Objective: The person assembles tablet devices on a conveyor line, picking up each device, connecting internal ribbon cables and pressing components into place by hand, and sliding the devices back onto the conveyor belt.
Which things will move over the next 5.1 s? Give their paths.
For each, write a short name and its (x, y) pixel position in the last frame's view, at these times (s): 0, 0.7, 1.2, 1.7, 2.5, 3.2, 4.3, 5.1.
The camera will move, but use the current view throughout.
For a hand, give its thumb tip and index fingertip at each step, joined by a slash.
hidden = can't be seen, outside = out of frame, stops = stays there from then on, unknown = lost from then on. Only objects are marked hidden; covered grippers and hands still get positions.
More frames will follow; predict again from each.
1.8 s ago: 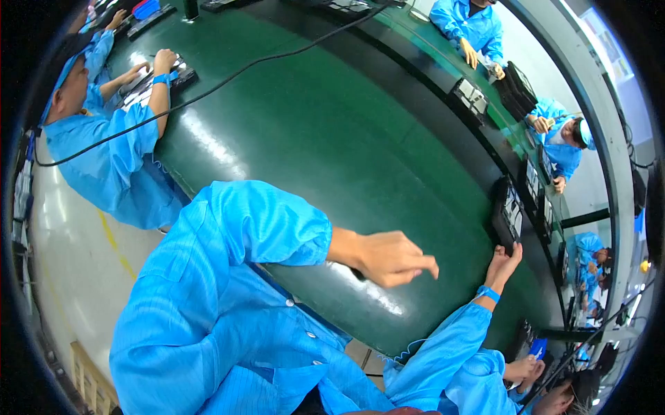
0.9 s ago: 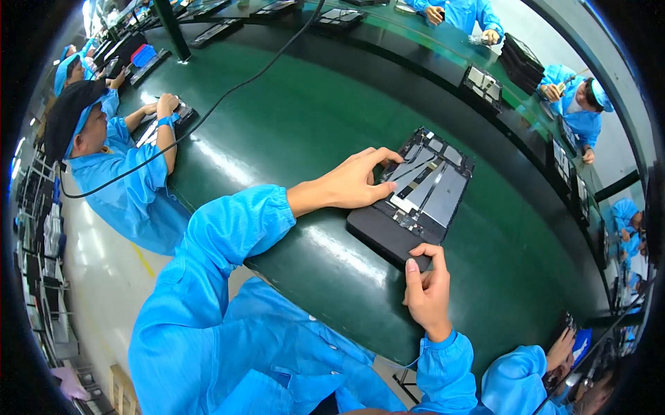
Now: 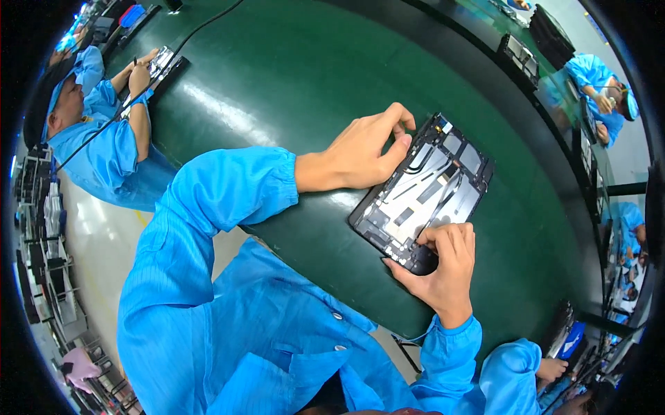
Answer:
open tablet on black tray: (424, 194) (417, 199) (408, 217) (406, 211) (429, 219) (441, 219) (445, 225) (437, 220)
left hand: (405, 144)/(410, 127) (419, 138)/(436, 124) (415, 144)/(442, 125) (422, 141)/(448, 114) (405, 167)/(468, 134) (413, 166)/(477, 134) (416, 169)/(485, 138) (416, 168)/(479, 126)
right hand: (399, 260)/(424, 243) (397, 270)/(419, 255) (483, 173)/(490, 150) (469, 157)/(473, 153) (484, 163)/(497, 168) (499, 162)/(510, 166) (490, 175)/(500, 184) (485, 178)/(487, 184)

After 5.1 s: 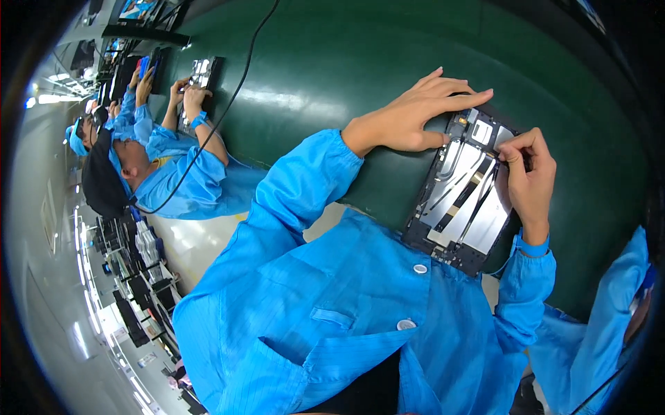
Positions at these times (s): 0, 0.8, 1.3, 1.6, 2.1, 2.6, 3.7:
left hand: (440, 145)/(488, 98) (439, 145)/(483, 91) (439, 163)/(448, 140) (439, 166)/(448, 142) (434, 161)/(444, 140) (448, 176)/(476, 175) (454, 175)/(467, 168)
right hand: (502, 144)/(505, 149) (499, 148)/(502, 154) (488, 162)/(493, 168) (480, 169)/(486, 174) (500, 165)/(513, 172) (514, 174)/(522, 178) (515, 179)/(522, 188)

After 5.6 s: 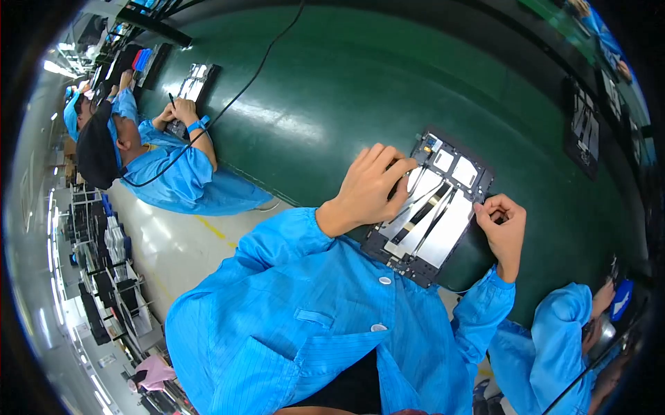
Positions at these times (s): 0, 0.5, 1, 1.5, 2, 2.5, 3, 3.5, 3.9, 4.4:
left hand: (399, 180)/(413, 167) (401, 182)/(417, 166) (403, 180)/(415, 166) (404, 182)/(412, 170) (401, 179)/(414, 168) (427, 199)/(446, 189) (442, 213)/(467, 201) stops
right hand: (475, 208)/(481, 214) (474, 212)/(482, 216) (478, 208)/(485, 212) (477, 210)/(484, 213) (476, 209)/(483, 212) (478, 208)/(484, 212) (477, 208)/(484, 212) (477, 207)/(483, 211) (481, 196)/(487, 199) (475, 176)/(479, 175)

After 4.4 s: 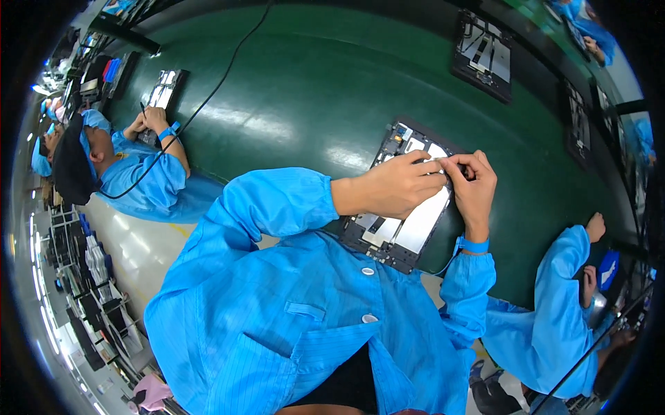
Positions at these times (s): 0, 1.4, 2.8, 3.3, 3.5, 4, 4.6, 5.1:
open tablet on black tray: (406, 197) (404, 194) (393, 194) stops
left hand: (418, 198)/(434, 185) (423, 192)/(431, 183) (335, 209)/(353, 206) (339, 209)/(348, 203) (343, 206)/(349, 198) (349, 191)/(358, 182) (348, 189)/(359, 178) (349, 182)/(358, 175)
right hand: (446, 162)/(450, 160) (446, 183)/(456, 142) (379, 195)/(381, 190) (374, 191)/(376, 186) (373, 187)/(375, 182) (386, 168)/(384, 165) (386, 165)/(385, 161) (387, 159)/(387, 155)

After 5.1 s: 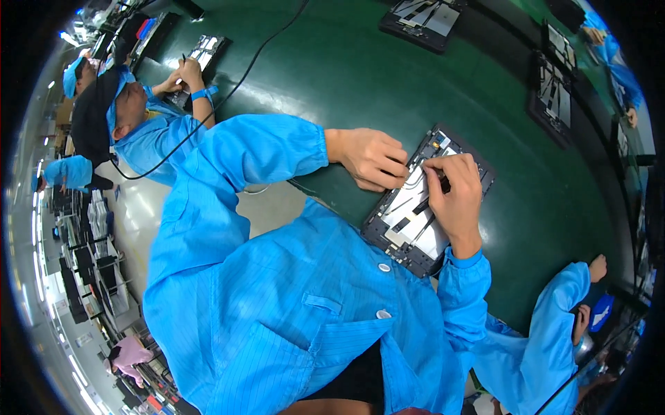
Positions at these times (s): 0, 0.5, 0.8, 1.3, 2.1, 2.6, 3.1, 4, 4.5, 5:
open tablet on black tray: (428, 201) (432, 205) (432, 207) (425, 210) (415, 203) (416, 194) (419, 192) (434, 196) (535, 149) (555, 100)
left hand: (390, 186)/(399, 181) (394, 176)/(404, 174) (399, 166)/(411, 164) (406, 162)/(418, 157) (396, 163)/(422, 158) (394, 168)/(420, 158) (396, 172)/(421, 160) (370, 251)/(408, 224) (499, 186)/(512, 165) (516, 101)/(531, 87)
right hand: (430, 171)/(430, 167) (427, 166)/(428, 162) (429, 161)/(430, 155) (435, 155)/(438, 134) (439, 155)/(447, 153) (440, 156)/(448, 163) (439, 156)/(446, 161) (529, 175)/(545, 167) (556, 205)/(569, 203) (535, 182)/(537, 174)

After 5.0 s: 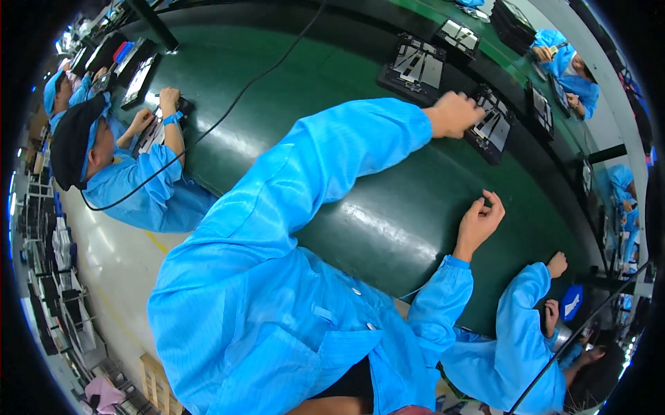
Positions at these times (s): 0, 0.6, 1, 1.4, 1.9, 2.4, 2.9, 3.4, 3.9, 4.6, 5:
open tablet on black tray: (416, 68) (423, 59) (452, 102) (407, 236) (417, 243) (417, 241) (410, 237) (406, 239) (406, 240) (407, 233) (406, 233)
left hand: (460, 129)/(474, 114) (408, 92)/(437, 91) (400, 105)/(425, 94) (368, 278)/(386, 275) (370, 298)/(397, 286) (402, 244)/(419, 240) (394, 202)/(426, 174) (396, 207)/(427, 177) (394, 206)/(427, 175) (395, 208)/(429, 181) (395, 203)/(429, 182)
right hand: (481, 200)/(483, 192) (481, 199)/(482, 192) (485, 202)/(486, 195) (466, 192)/(463, 180) (435, 209)/(439, 202) (426, 213)/(434, 210) (424, 208)/(433, 204) (423, 210)/(430, 206) (423, 212)/(429, 209) stops

